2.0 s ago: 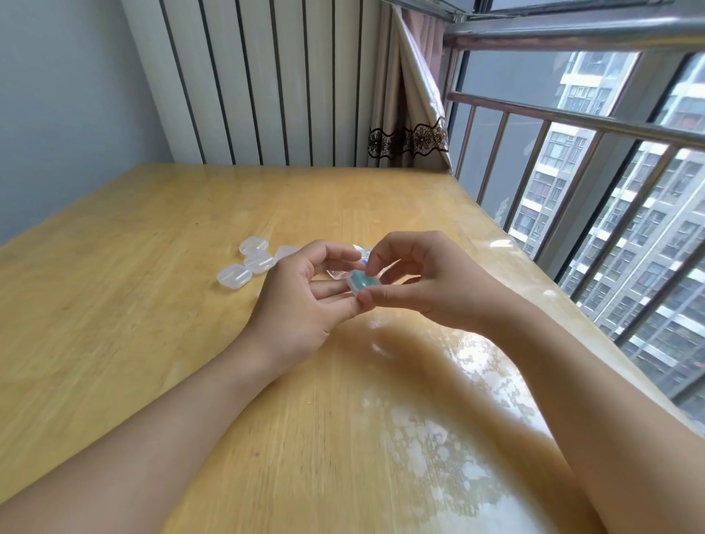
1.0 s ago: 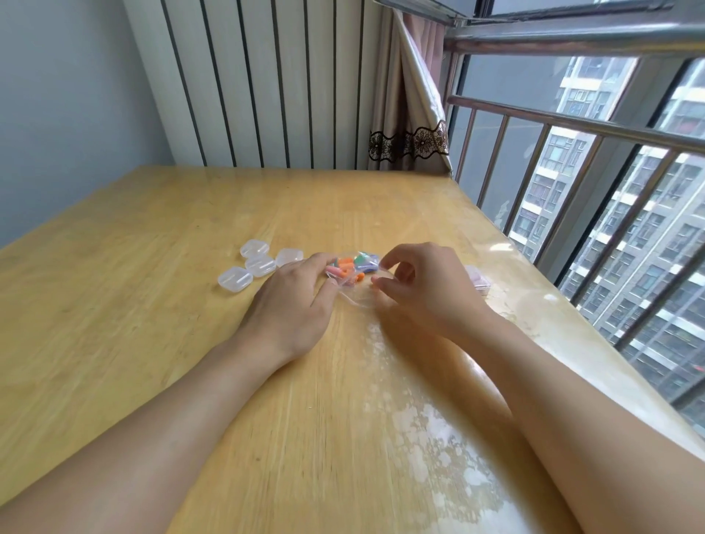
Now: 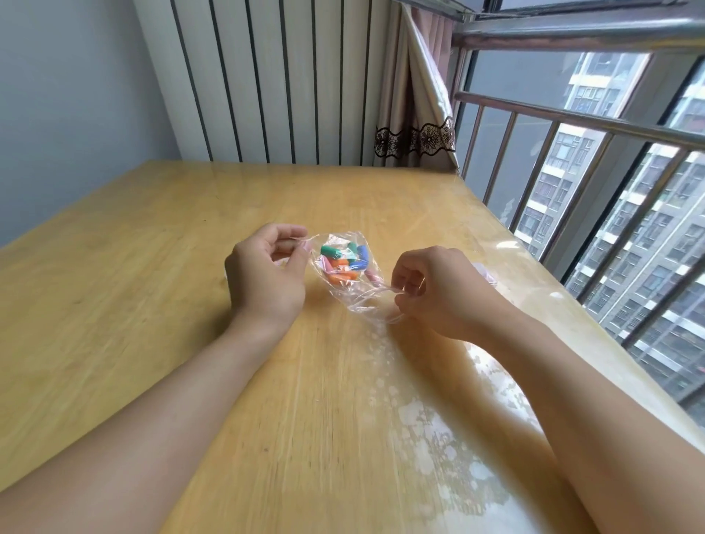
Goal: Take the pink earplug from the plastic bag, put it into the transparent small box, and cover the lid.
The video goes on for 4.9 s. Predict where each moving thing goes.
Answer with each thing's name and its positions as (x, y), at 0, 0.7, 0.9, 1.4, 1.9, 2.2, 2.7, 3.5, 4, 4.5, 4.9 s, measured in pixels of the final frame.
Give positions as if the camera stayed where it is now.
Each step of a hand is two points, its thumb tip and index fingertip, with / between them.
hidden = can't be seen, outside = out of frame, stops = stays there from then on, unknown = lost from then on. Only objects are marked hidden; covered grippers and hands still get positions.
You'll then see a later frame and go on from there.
clear plastic bag of earplugs: (348, 272) (350, 275) (353, 273) (364, 283) (362, 290) (369, 287) stops
left hand: (308, 242)/(308, 233) (301, 238)/(306, 225) (328, 249)/(334, 240) (331, 283)/(352, 246) (344, 276)/(355, 240) (346, 274)/(358, 236) (360, 269)/(358, 240) (366, 302)/(369, 273) (363, 292)/(379, 281) (363, 291)/(373, 288) (361, 289)/(380, 282)
right hand: (406, 296)/(396, 293) (414, 291)/(419, 292) (403, 294)/(406, 296) (394, 254)/(372, 251) (386, 263)/(378, 240) (394, 258)/(390, 239) (392, 253)/(394, 233) (371, 313)/(374, 301) (378, 304)/(383, 301) (382, 278)/(380, 283) (381, 289)/(389, 290)

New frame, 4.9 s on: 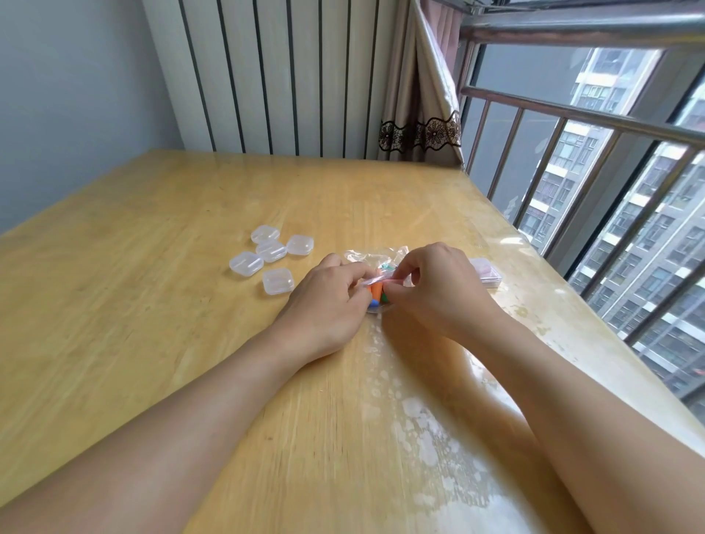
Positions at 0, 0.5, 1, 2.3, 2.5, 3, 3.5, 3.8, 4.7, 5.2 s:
clear plastic bag of earplugs: (378, 276) (377, 275) (370, 276) (375, 287) (375, 287) (375, 287) (375, 287) (375, 287) (375, 287) (361, 274)
small clear box: (278, 282) (278, 282) (278, 282) (355, 251) (355, 255) (365, 260) (366, 271) (318, 260) (315, 303) (315, 303)
pink earplug: hidden hidden hidden hidden hidden hidden (389, 285) (389, 285) (356, 263) (316, 288)
left hand: (366, 282)/(385, 275) (370, 283)/(379, 275) (365, 279)/(365, 279) (363, 262)/(363, 234) (367, 276)/(361, 233) (371, 281)/(372, 243) (353, 274)/(355, 267) (308, 263)/(305, 266) (350, 263)/(356, 255) (320, 292)/(313, 289)
right hand: (385, 282)/(393, 283) (376, 288)/(382, 285) (372, 301)/(379, 289) (368, 264)/(374, 256) (368, 265)/(371, 253) (372, 272)/(365, 257) (392, 249)/(384, 238) (396, 255)/(403, 255) (366, 270)/(364, 263) (367, 275)/(377, 290)

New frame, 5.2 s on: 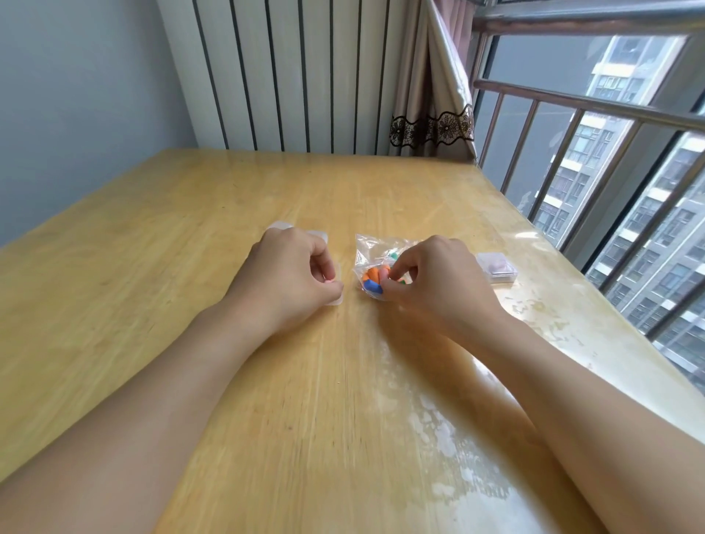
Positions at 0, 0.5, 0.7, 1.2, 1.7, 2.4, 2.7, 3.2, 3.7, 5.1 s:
clear plastic bag of earplugs: (378, 268) (386, 276) (391, 279) (391, 254) stops
small clear box: (334, 296) (335, 297) (339, 298) (348, 305) (350, 303) (351, 307) (351, 305) (353, 301) (348, 292) (357, 257)
pink earplug: (332, 282) (330, 294) (335, 296) (344, 300) (345, 301) (346, 308) (348, 303) (349, 302) (343, 293) hidden
pink earplug: (384, 273) (412, 270) (416, 277) (390, 259) (356, 303) (356, 308) (359, 305) (359, 305) (357, 294) hidden
left hand: (335, 286)/(329, 283) (345, 303)/(332, 294) (344, 313)/(336, 299) (350, 310)/(346, 303) (351, 313)/(346, 299) (359, 322)/(362, 307) (353, 324)/(360, 298) (349, 330)/(354, 265) (369, 301)/(359, 286) (371, 270)/(378, 235)
right hand: (382, 269)/(391, 284) (417, 273)/(427, 282) (427, 285)/(440, 288) (387, 258)/(403, 274) (357, 304)/(376, 325) (357, 303)/(369, 275) (341, 315)/(370, 255) (340, 319)/(368, 263) (349, 302)/(364, 281) (365, 270)/(365, 235)

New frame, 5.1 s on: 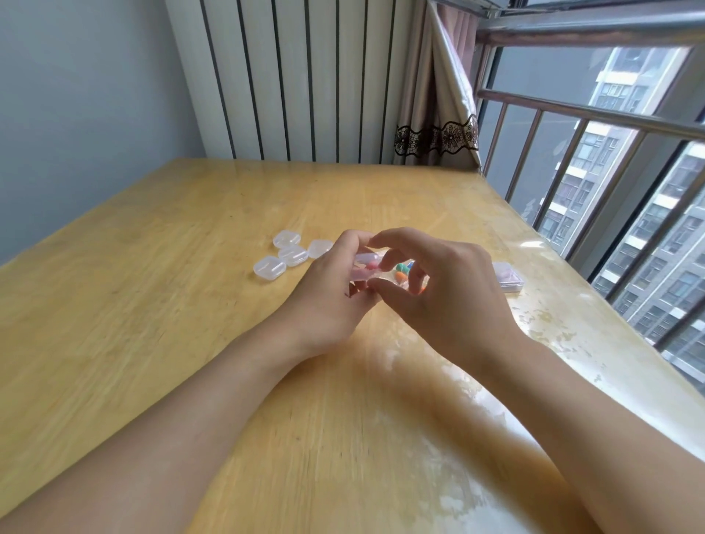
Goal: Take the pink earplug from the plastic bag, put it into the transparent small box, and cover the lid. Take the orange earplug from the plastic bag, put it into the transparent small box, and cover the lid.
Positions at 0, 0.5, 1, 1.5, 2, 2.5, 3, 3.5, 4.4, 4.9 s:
clear plastic bag of earplugs: (401, 272) (401, 272) (401, 272) (401, 272) (428, 278) (416, 283) (416, 283) (416, 283) (416, 283) (416, 278)
small clear box: (365, 268) (370, 271) (388, 278) (474, 253) (467, 263) stops
small clear box: (292, 255) (292, 255) (292, 255) (292, 255) (292, 255) (292, 255) (368, 263) (384, 257) (358, 296) (375, 301)
left hand: (378, 280)/(385, 245) (379, 276)/(399, 255) (394, 279)/(408, 234) (424, 333)/(441, 304) (406, 302)/(398, 289) (318, 270)/(298, 240) (390, 262)/(375, 247) (399, 279)/(378, 245) (353, 293)/(341, 295) (418, 307)/(401, 253)
right hand: (372, 281)/(373, 246) (375, 281)/(377, 264) (379, 288)/(393, 274) (462, 267)/(474, 254) (465, 237)/(466, 243) (433, 264)/(411, 259) (386, 259)/(385, 245) (384, 266)/(393, 253) (438, 244)/(438, 244) (427, 287)/(416, 274)

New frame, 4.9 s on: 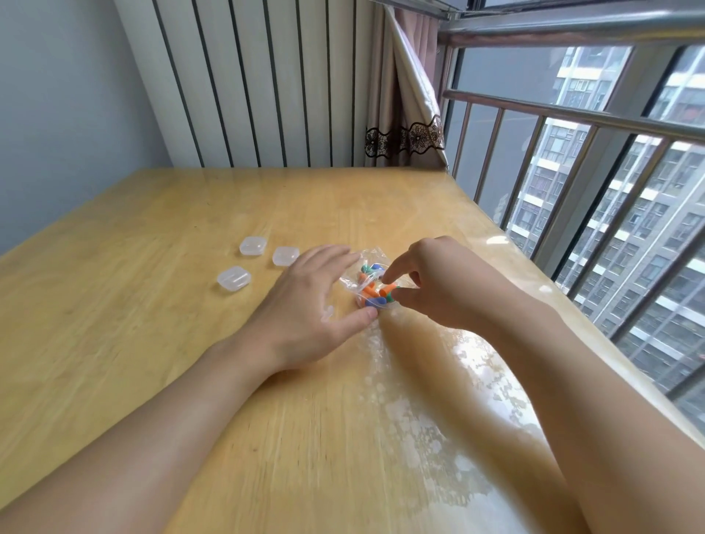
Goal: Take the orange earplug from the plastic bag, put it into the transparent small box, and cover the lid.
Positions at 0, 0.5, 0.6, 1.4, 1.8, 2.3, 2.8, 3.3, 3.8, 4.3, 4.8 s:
clear plastic bag of earplugs: (372, 281) (371, 281) (370, 282) (366, 283) (369, 284) (344, 272) stops
small clear box: (328, 312) (328, 312) (328, 312) (328, 312) (328, 312) (312, 306) (319, 322) (322, 325) (329, 327) stops
orange earplug: hidden hidden hidden (375, 294) (380, 254) (342, 289) (326, 323) (323, 335) (331, 337) stops
orange earplug: hidden hidden hidden hidden hidden hidden (350, 321) (352, 323) (342, 334) stops
left hand: (375, 309)/(362, 256) (377, 296)/(371, 299) (379, 297)/(369, 299) (371, 300)/(373, 294) (382, 304)/(368, 273) (317, 309)/(308, 308) (324, 298)/(321, 299) (327, 318)/(331, 308) (330, 320)/(336, 310) (329, 321)/(338, 310) (338, 317)/(336, 312)
right hand: (388, 289)/(378, 276) (385, 286)/(389, 282) (383, 288)/(384, 283) (382, 296)/(376, 294) (384, 259)/(386, 263) (345, 297)/(352, 295) (319, 329)/(336, 327) (330, 335)/(335, 334) (349, 326)/(335, 323) (350, 320)/(336, 315) (347, 325)/(342, 319)

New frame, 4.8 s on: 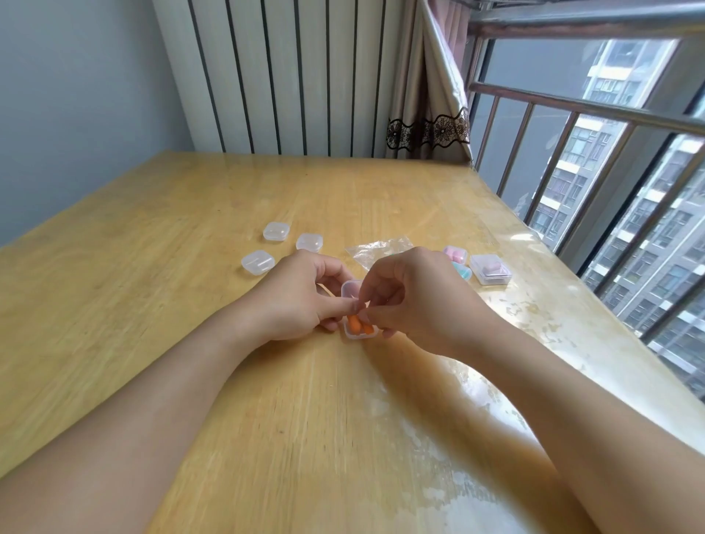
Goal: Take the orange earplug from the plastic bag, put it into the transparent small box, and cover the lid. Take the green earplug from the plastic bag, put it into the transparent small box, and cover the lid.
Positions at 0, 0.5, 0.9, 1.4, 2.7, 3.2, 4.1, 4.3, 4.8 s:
small clear box: (357, 314) (359, 316) (360, 322) (374, 292) (447, 243) (430, 255) hidden hidden hidden
small clear box: (258, 262) (258, 262) (258, 262) (258, 262) (258, 262) (258, 262) (316, 249) (362, 257) (372, 253)
left hand: (363, 306)/(361, 301) (365, 308)/(364, 300) (370, 367)/(382, 305) (382, 301)/(378, 287) (413, 334)/(421, 293) (397, 327)/(395, 306) (335, 254)/(323, 233) (372, 278)/(365, 241) (377, 269)/(373, 230)
right hand: (372, 314)/(368, 307) (358, 301)/(365, 270) (357, 306)/(369, 301) (367, 308)/(366, 295) (442, 251)/(455, 243) (435, 252)/(441, 256) (395, 257)/(381, 253) (385, 259)/(373, 250) (370, 263)/(373, 245)

